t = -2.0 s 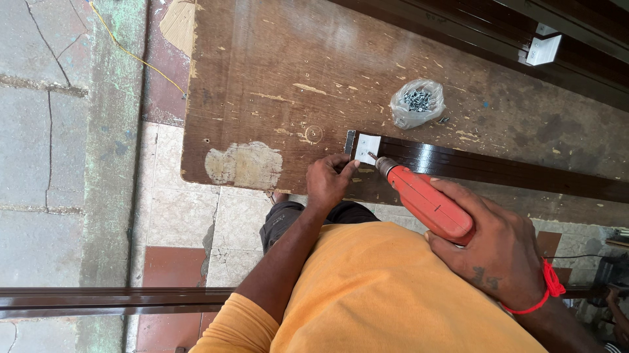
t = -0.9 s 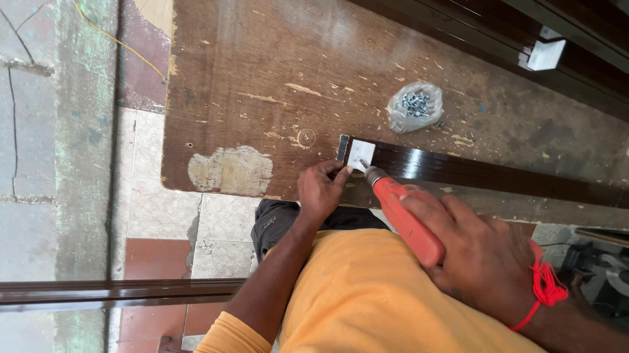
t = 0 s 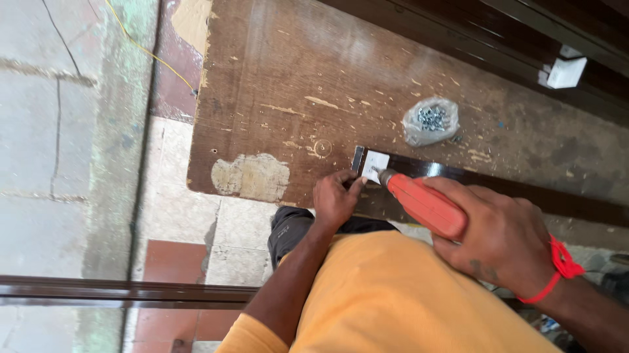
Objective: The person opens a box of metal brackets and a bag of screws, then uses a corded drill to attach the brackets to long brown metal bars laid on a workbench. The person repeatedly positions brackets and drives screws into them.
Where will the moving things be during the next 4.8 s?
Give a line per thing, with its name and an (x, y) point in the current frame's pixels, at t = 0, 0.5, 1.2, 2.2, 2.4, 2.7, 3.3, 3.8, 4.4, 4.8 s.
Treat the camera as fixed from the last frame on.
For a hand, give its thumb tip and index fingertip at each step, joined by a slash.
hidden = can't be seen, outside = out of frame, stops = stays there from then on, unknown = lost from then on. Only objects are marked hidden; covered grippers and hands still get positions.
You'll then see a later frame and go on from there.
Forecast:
red corded drill: (426, 204) (489, 241) (470, 254) (479, 253) (480, 251) (467, 228) (477, 221) (477, 231) (516, 226) (503, 232)
long brown metal bar: (496, 189) (548, 196) (547, 218) (457, 169) (457, 166) (420, 138) (395, 131) (417, 167) (415, 155) (429, 157)
silver angle bracket: (374, 166) (369, 161) (294, 151) hidden hidden hidden hidden hidden hidden hidden
left hand: (363, 177)/(354, 174) (357, 176)/(345, 162) (327, 139)/(317, 135) (350, 145)/(342, 111) (360, 141)/(339, 117) (386, 117)/(351, 99) (377, 137)/(362, 105) (336, 167)/(343, 119) (361, 151)/(363, 115) (525, 107)/(541, 91)
right hand: (431, 231)/(421, 177) (489, 276)/(500, 227) (466, 276)/(479, 246) (476, 273)/(487, 242) (477, 271)/(488, 240) (467, 251)/(474, 222) (471, 242)/(483, 213) (471, 253)/(488, 219) (509, 249)/(528, 218) (504, 248)/(508, 221)

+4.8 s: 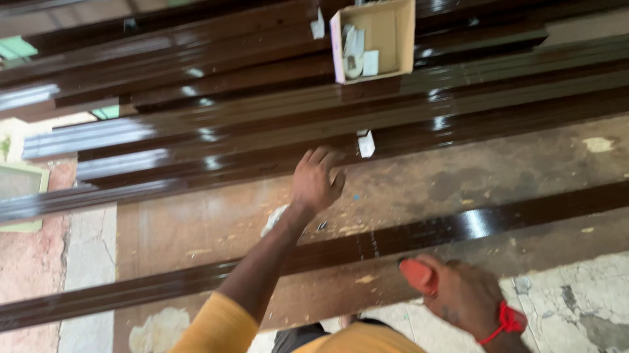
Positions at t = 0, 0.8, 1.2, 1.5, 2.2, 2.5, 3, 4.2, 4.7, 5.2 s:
red corded drill: (420, 275) (411, 271) (402, 267) (397, 270) (396, 275) (395, 275) (396, 278) (419, 288) (446, 276) (456, 276)
silver angle bracket: hidden hidden (343, 162) (333, 208) (328, 202) (337, 239) stops
silver angle bracket: hidden hidden (344, 153) (324, 169) stops
silver angle bracket: hidden hidden (344, 158) (318, 181) stops
small silver screw: hidden hidden hidden hidden hidden hidden hidden (310, 234) (341, 210) (363, 211)
left hand: (339, 174)/(339, 158) (362, 52)/(364, 37) (344, 159)/(338, 149) (305, 192)/(294, 181) (319, 204)/(319, 201) (329, 236)/(319, 240) (296, 222)/(293, 213) (300, 229)/(310, 235) (335, 252)/(330, 217) (343, 251)/(334, 224)
right hand: (428, 292)/(420, 260) (412, 275)/(412, 252) (408, 288)/(399, 245) (410, 292)/(398, 256) (407, 297)/(396, 257) (405, 298)/(395, 257) (409, 300)/(395, 260) (424, 319)/(428, 266) (450, 306)/(459, 257) (458, 306)/(468, 261)

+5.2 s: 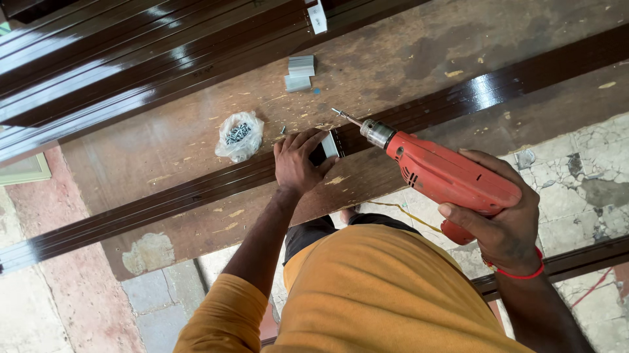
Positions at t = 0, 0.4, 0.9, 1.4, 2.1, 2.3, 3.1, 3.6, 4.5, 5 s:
red corded drill: (447, 175) (445, 173) (450, 172) (454, 169) (447, 166) (445, 167) (376, 156) (353, 140) (355, 138) (469, 141)
silver angle bracket: (329, 145) (330, 145) (330, 144) (332, 145) (332, 144) (333, 145) (336, 147) (334, 145) (334, 148) (342, 141)
small silver screw: (336, 111) (334, 107) (341, 103) (344, 100) (336, 98) (333, 103) (317, 147) (307, 143) hidden hidden
left hand: (336, 160)/(322, 131) (339, 163)/(324, 130) (336, 162)/(324, 133) (337, 162)/(325, 134) (339, 161)/(326, 132) (340, 162)/(326, 132) (346, 160)/(338, 134) (348, 157)/(340, 132) (352, 157)/(344, 133) (304, 122)/(297, 119)
right hand: (445, 207)/(464, 156) (443, 203)/(463, 151) (446, 203)/(468, 152) (449, 201)/(469, 149) (444, 198)/(466, 146) (441, 197)/(461, 145) (389, 182)/(374, 136) (373, 161)/(341, 124) (387, 150)/(340, 122) (465, 180)/(476, 114)

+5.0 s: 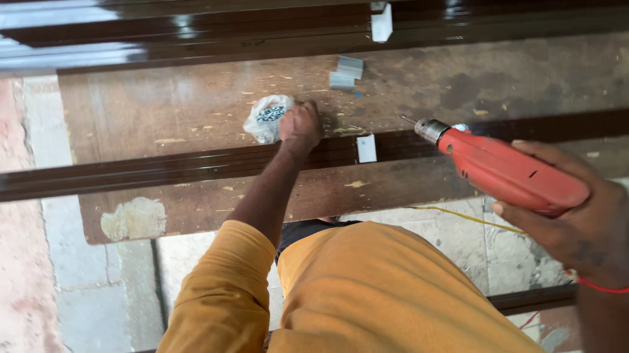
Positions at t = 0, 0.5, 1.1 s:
red corded drill: (506, 173) (460, 208) (440, 214)
left hand: (315, 121)/(308, 115) (315, 112)/(317, 114) (337, 136)/(345, 145)
right hand: (494, 207)/(518, 150) (450, 234)/(474, 194) (435, 243)/(453, 199)

